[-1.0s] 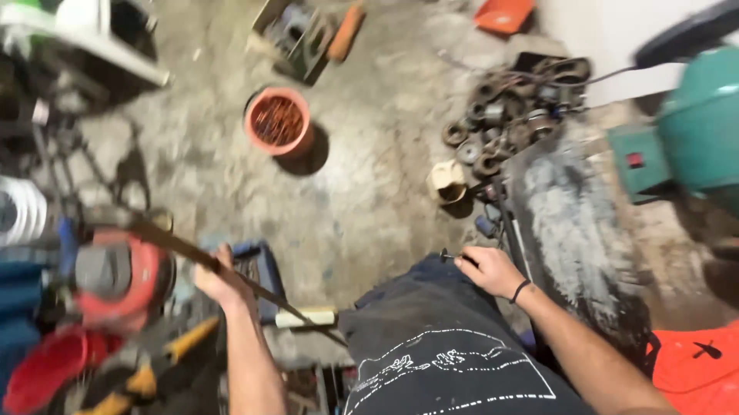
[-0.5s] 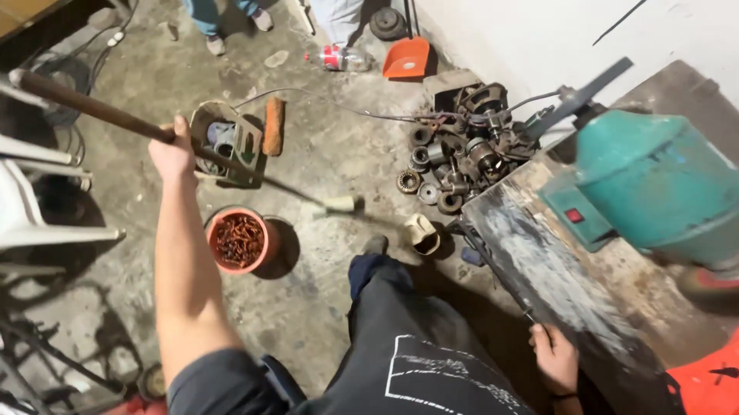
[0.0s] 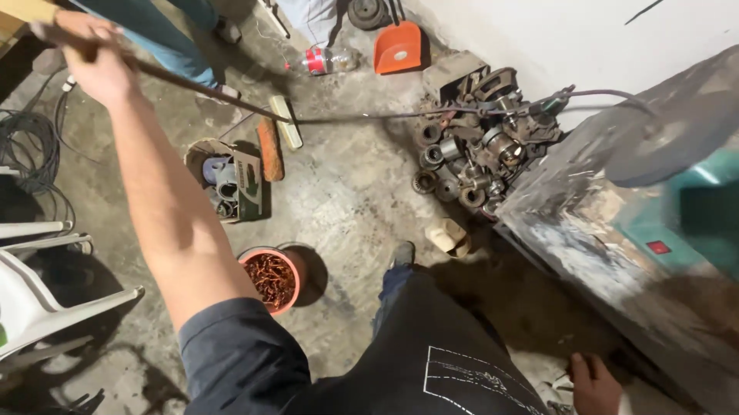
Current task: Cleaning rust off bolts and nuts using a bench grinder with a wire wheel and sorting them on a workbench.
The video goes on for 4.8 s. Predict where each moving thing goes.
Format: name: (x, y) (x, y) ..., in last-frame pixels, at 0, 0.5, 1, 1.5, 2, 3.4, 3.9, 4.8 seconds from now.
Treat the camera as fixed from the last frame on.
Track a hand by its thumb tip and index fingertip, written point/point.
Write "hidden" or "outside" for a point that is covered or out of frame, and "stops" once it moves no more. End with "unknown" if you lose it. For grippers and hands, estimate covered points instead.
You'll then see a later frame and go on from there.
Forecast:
long-handled broom with pale head: (173, 78) (195, 62) hidden hidden hidden hidden hidden hidden
bolt with large washer and nut: (563, 376) (556, 349) (581, 395) outside outside outside outside outside
left hand: (103, 33)/(98, 30) (77, 8)/(63, 8) (577, 387)/(572, 373) outside outside outside outside outside
right hand: (578, 355)/(578, 357) (563, 355)/(562, 356) (589, 411)/(581, 402) outside outside outside outside outside

